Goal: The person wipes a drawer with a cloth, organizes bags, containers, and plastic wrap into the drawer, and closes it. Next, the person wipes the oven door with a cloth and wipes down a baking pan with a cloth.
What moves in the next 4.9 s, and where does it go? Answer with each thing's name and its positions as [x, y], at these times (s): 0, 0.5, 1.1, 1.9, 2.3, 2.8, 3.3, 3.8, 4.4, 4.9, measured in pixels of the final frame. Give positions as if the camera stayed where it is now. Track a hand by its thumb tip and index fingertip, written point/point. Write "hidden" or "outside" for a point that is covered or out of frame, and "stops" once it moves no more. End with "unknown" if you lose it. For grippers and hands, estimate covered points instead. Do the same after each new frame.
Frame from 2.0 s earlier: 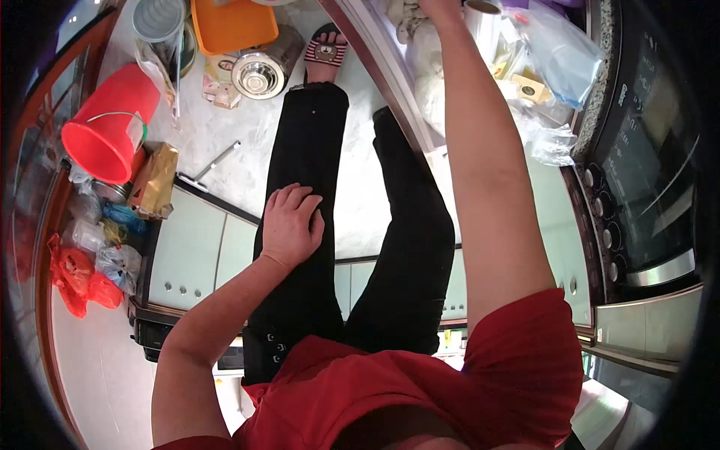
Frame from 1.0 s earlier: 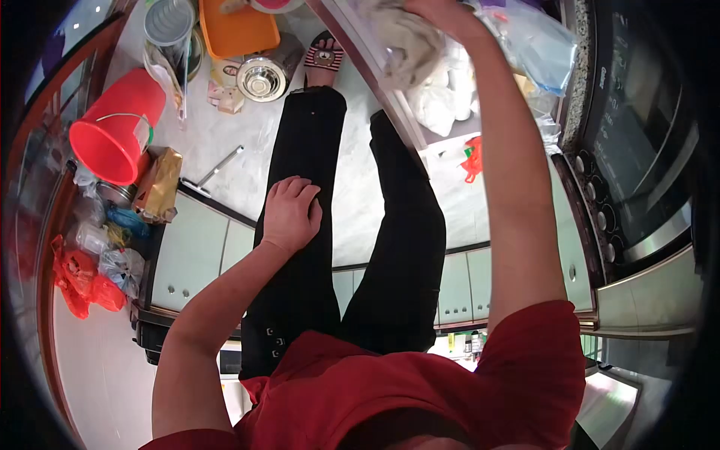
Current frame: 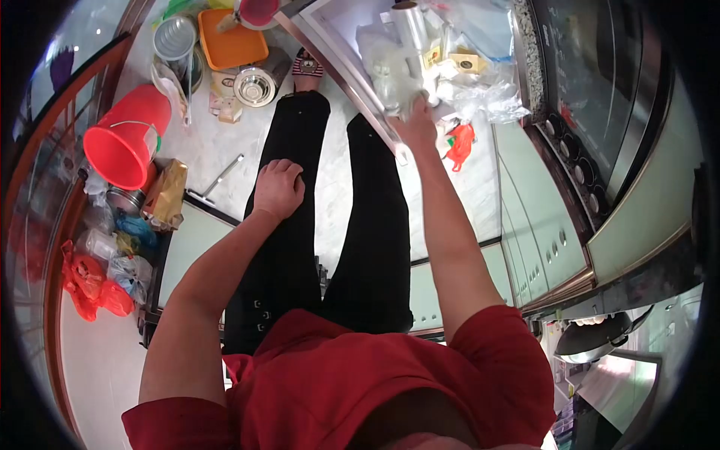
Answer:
beige wiping cloth: [412, 115] [438, 122] [410, 159] [399, 129] [429, 104] [424, 138] [414, 133] [397, 97] [396, 103] [394, 108]
knotted plastic bag of white items: [391, 79] [445, 46] [457, 47] [457, 47] [449, 53] [376, 35] stops
clear bag pack with yellow label: [435, 56] [435, 56] [435, 56] [435, 56] [435, 56] [435, 56] [432, 84] [432, 73] [437, 69] [409, 51]
left hand: [297, 179]/[299, 172] [296, 179]/[297, 172] [296, 181]/[299, 173] [337, 154]/[346, 146] [388, 90]/[382, 78] [404, 87]/[399, 76] [423, 83]/[424, 78] [439, 81]/[443, 76] [426, 64]/[430, 64] [328, 124]/[343, 117]
right hand: [394, 117]/[420, 97] [458, 99]/[473, 84] [426, 148]/[430, 160] [401, 101]/[408, 102] [442, 90]/[457, 87] [433, 155]/[439, 153] [416, 146]/[420, 133] [395, 111]/[396, 99] [383, 92]/[381, 80] [397, 115]/[396, 113]

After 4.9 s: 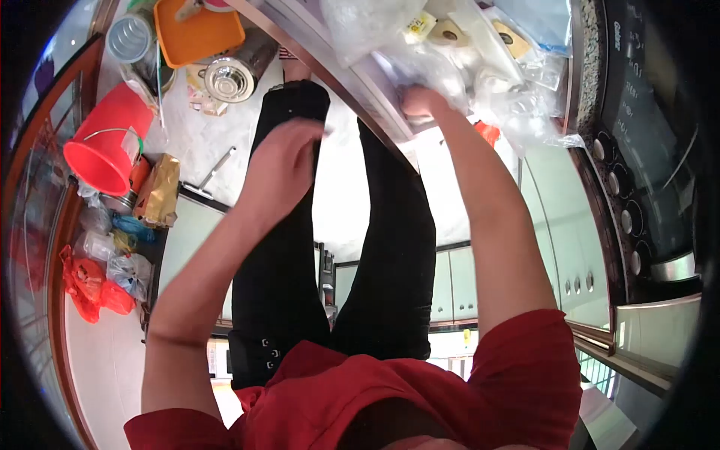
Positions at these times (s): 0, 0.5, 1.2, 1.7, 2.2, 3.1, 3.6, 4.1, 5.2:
beige wiping cloth: [405, 99] [452, 194] [448, 83] [444, 181] [409, 108] [439, 181] [407, 95] [381, 88] [429, 340]
clear bag pack with yellow label: [425, 43] [425, 43] [456, 31] [438, 60] stops
left hand: [302, 143]/[324, 130] [274, 212]/[280, 197] [261, 208]/[266, 198] [260, 207]/[266, 199] [264, 211]/[270, 201] [265, 210]/[272, 199] [267, 211]/[273, 201] [271, 212]/[277, 202] [404, 351]/[403, 344]
right hand: [408, 109]/[407, 105] [461, 205]/[461, 194] [465, 46]/[484, 35] [472, 180]/[467, 171] [402, 123]/[409, 106] [438, 177]/[432, 162] [410, 100]/[404, 85] [389, 117]/[387, 91] [436, 362]/[456, 335]

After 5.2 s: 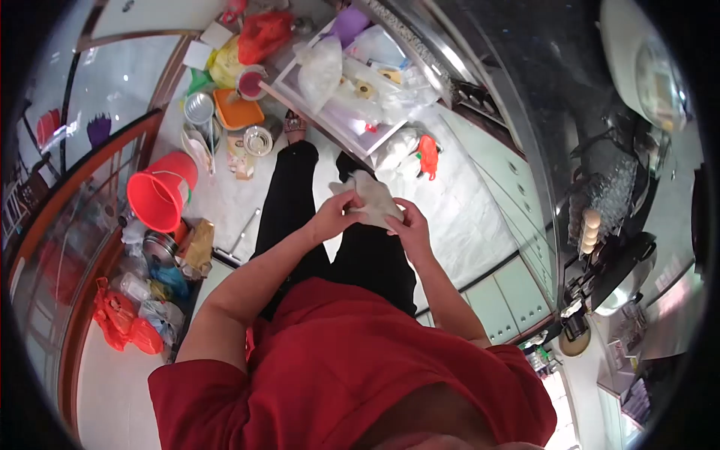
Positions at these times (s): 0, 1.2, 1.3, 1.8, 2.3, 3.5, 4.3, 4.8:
beige wiping cloth: [371, 200] [375, 224] [361, 218] [295, 227] [328, 205] [377, 198] [367, 255] [370, 269]
left hand: [362, 218]/[358, 209] [289, 263]/[273, 241] [285, 265]/[267, 244] [259, 263]/[251, 244] [195, 220]/[207, 206] unknown
right hand: [384, 218]/[391, 200] [376, 236]/[385, 214] [366, 228]/[370, 205] [295, 233]/[306, 215] [336, 214]/[348, 194] [386, 207]/[398, 189] [380, 265]/[385, 251] [379, 274]/[384, 259]

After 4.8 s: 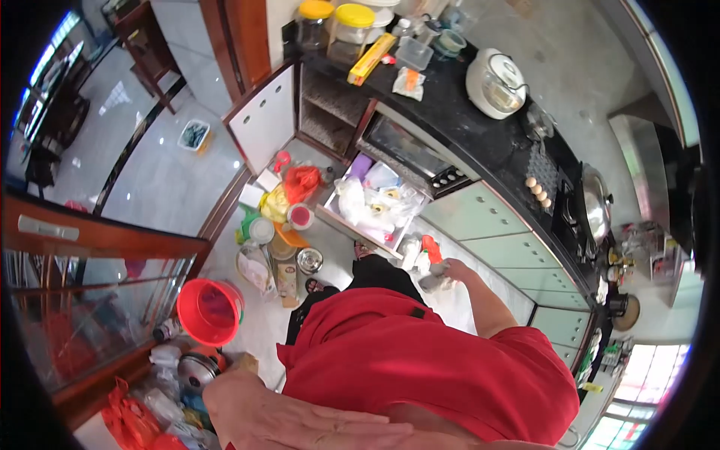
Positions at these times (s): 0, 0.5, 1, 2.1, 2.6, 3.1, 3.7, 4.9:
beige wiping cloth: [434, 278] [424, 260] [437, 277] [365, 271] [341, 292] [334, 289] hidden hidden
left hand: outside outside [367, 318]/[378, 301] [367, 272]/[360, 267] [338, 283]/[329, 287] [335, 277]/[331, 267] [333, 201]/[326, 191] [331, 197]/[327, 198]
right hand: [442, 274]/[439, 267] [427, 267]/[424, 257] [444, 274]/[443, 263] [395, 277]/[387, 268] [421, 275]/[418, 267] [410, 266]/[409, 250] [414, 209]/[426, 201] [380, 232]/[374, 225]

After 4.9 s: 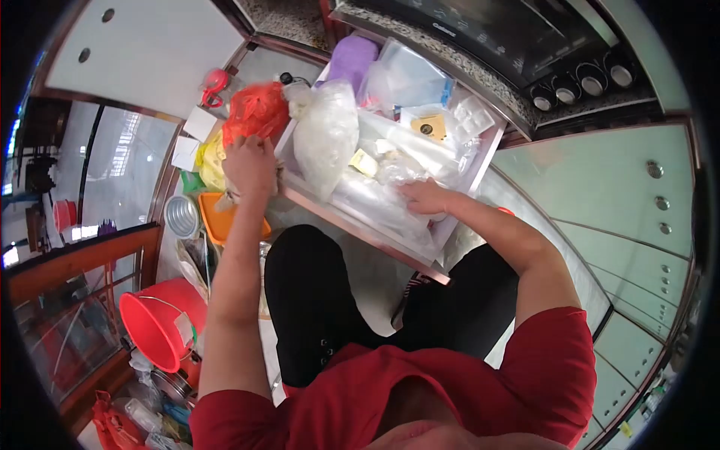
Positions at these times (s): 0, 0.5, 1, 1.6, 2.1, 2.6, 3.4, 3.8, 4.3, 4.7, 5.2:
knotted plastic bag of white items: [325, 135] [325, 135] [325, 135] [325, 135] [325, 135] [325, 135] [325, 135] [325, 135] [325, 135] [325, 135] [321, 113]
zip bags with blue seal: [409, 79] [409, 79] [409, 79] [409, 79] [409, 79] [409, 79] [388, 75] [395, 106] [394, 110] [358, 141] [358, 141]
plastic wrap roll: [371, 197] [359, 198] hidden hidden hidden hidden hidden hidden hidden hidden [336, 170]
clear bag pack with yellow label: [388, 180] [379, 183] [383, 197] stops
long translucent roll of bags: [405, 141] [405, 141] [409, 133] [388, 141] [388, 156] [405, 141] [418, 174] stops
left hand: [266, 139]/[258, 144] [269, 146]/[261, 151] [268, 153]/[267, 155] [268, 149]/[267, 152] [264, 150]/[263, 152] [268, 143]/[263, 150] stops
right hand: [407, 208]/[395, 190] [383, 217]/[381, 189] [398, 136]/[390, 106] [409, 155]/[407, 130] [391, 173]/[381, 144] [418, 134]/[417, 116] [439, 79]/[449, 81] [437, 100]/[454, 86] [374, 115]/[370, 92] [337, 128]/[332, 87] [356, 94]/[356, 66]

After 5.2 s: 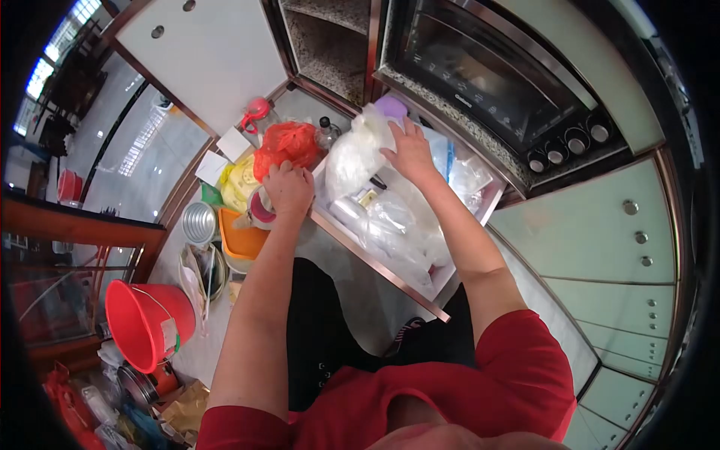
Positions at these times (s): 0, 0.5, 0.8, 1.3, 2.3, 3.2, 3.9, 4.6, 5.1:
knotted plastic bag of white items: [357, 155] [349, 188] [349, 188] [351, 153] [385, 142] stops
purple bag roll: [390, 109] [371, 149] [371, 143] [361, 153] [345, 170] stops
crumpled clear plastic bag: hidden hidden hidden hidden hidden hidden [465, 289] [508, 276] [445, 165]
left hand: [304, 169]/[298, 173] [304, 170]/[299, 176] [303, 169]/[298, 174] [305, 169]/[299, 174] [306, 168]/[301, 172] [306, 170]/[300, 174] [317, 158]/[308, 162] [308, 170]/[301, 173] [305, 174]/[301, 177]
right hand: [388, 145]/[392, 121] [355, 170]/[361, 148] [359, 155]/[369, 130] [356, 169]/[358, 159] [416, 164]/[427, 133] [430, 218]/[425, 192] [472, 303]/[483, 274] [519, 270]/[513, 247] [434, 176]/[433, 149]

